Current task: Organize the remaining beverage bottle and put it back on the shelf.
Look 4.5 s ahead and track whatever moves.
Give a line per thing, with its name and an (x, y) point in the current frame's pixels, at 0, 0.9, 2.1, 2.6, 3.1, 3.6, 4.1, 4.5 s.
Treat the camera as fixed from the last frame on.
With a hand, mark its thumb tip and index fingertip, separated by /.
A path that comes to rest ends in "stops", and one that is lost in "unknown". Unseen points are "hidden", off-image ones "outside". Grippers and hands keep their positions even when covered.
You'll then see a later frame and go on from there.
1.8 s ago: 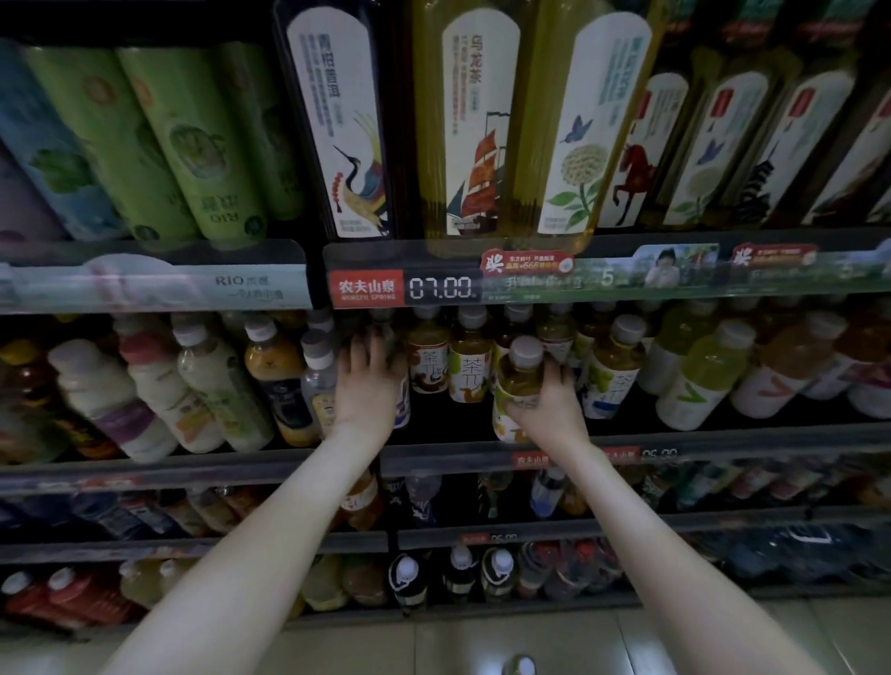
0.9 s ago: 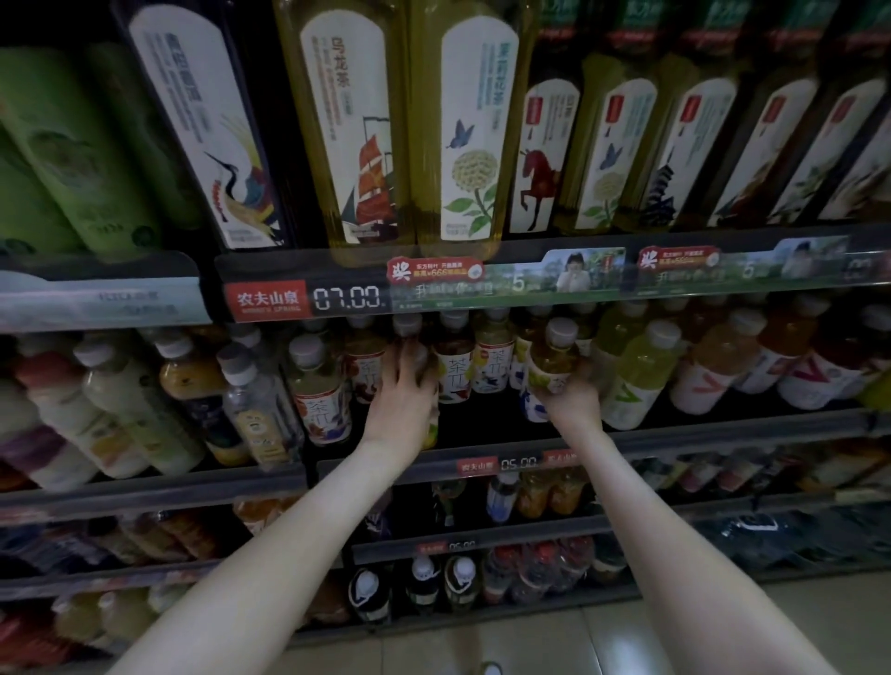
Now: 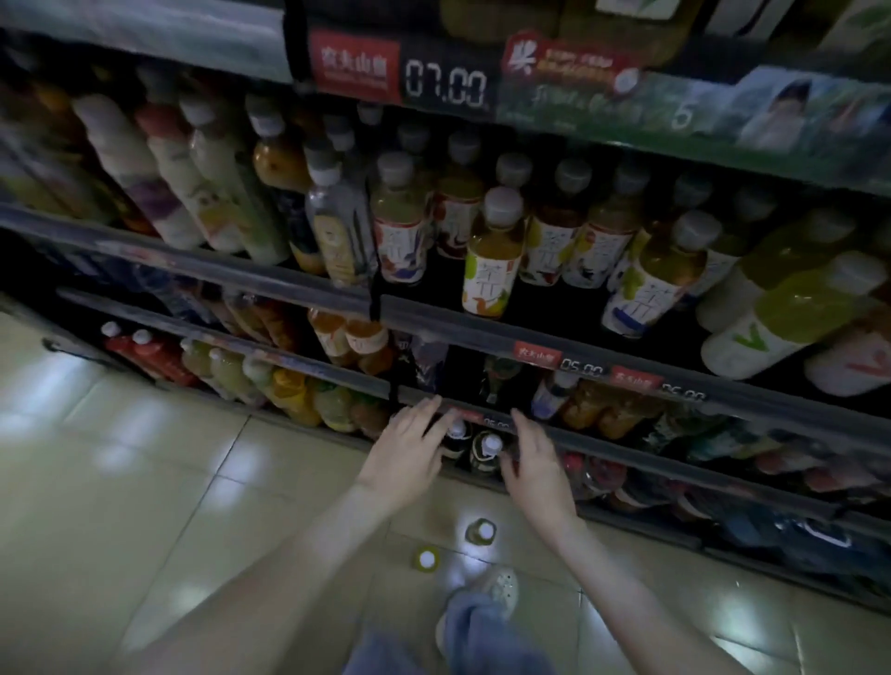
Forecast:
pale tea bottle with white illustrated label: (480, 532) (480, 532) (416, 548) (438, 471) (579, 303) (544, 271) (571, 276) (579, 276)
left hand: (434, 461)/(446, 417) (424, 538)/(421, 507) (424, 580)/(432, 551) (456, 501)/(454, 462) (503, 287)/(469, 229) (506, 260)/(457, 219) (501, 289)/(483, 204) (491, 275)/(520, 198)
right hand: (503, 450)/(514, 407) (486, 547)/(486, 521) (426, 483)/(423, 471) (438, 444)/(444, 423) (552, 313)/(604, 265) (526, 268)/(552, 225) (560, 275)/(590, 238) (591, 282)/(581, 221)

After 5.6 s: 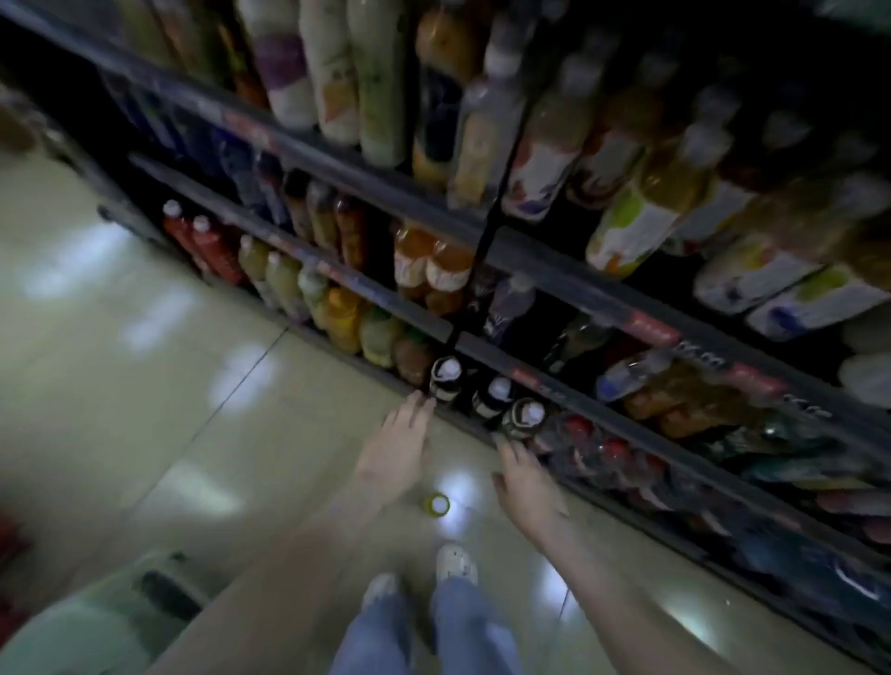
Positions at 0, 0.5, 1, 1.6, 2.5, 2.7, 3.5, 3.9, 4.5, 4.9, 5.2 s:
yellow vitamin water bottle with white cap: (437, 505) (437, 505) (428, 503) (416, 471) (623, 354) (650, 366) outside outside outside outside outside
left hand: (425, 437)/(427, 397) (380, 507)/(374, 483) (382, 497)/(381, 484) (441, 497)/(430, 452) (634, 430)/(588, 348) (690, 433)/(652, 405) outside outside outside outside outside
right hand: (497, 472)/(497, 427) (437, 515)/(434, 489) (434, 508)/(430, 490) (432, 448)/(438, 420) (692, 304)/(657, 311) (762, 370)/(683, 337) outside outside outside outside outside

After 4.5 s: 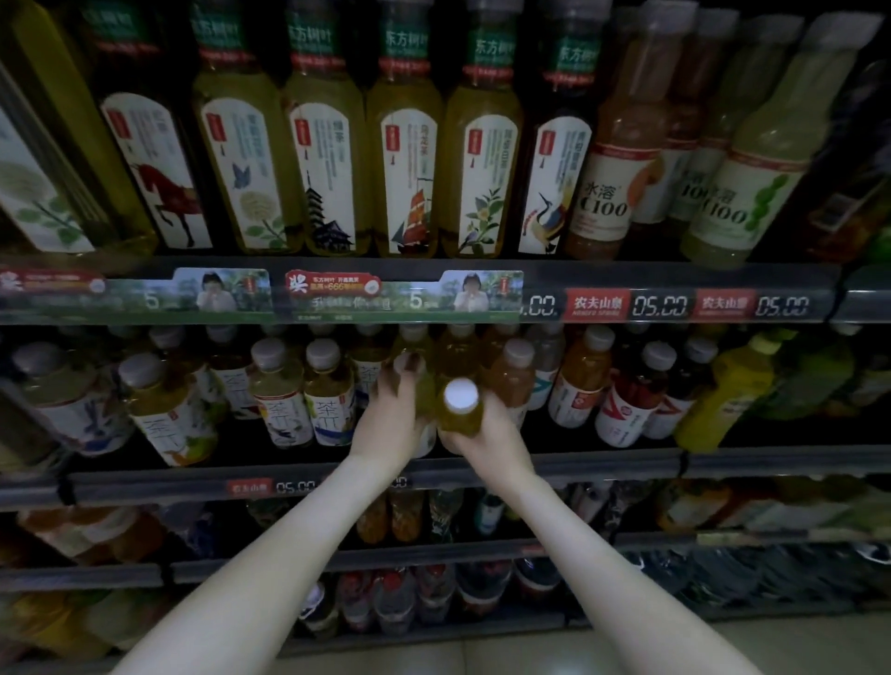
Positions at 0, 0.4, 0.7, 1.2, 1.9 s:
yellow vitamin water bottle with white cap: (458, 413) (460, 395) stops
bright yellow bottle with yellow cap: (727, 394) (727, 394) (727, 394) (727, 389) (715, 376)
left hand: (427, 411)/(407, 352) (442, 418)/(425, 349) (549, 457)/(567, 397) (674, 433)/(698, 370) (642, 423)/(663, 359)
right hand: (440, 426)/(455, 392) (466, 409)/(486, 367) (591, 433)/(613, 400) (705, 399)/(735, 385) (706, 392)/(728, 378)

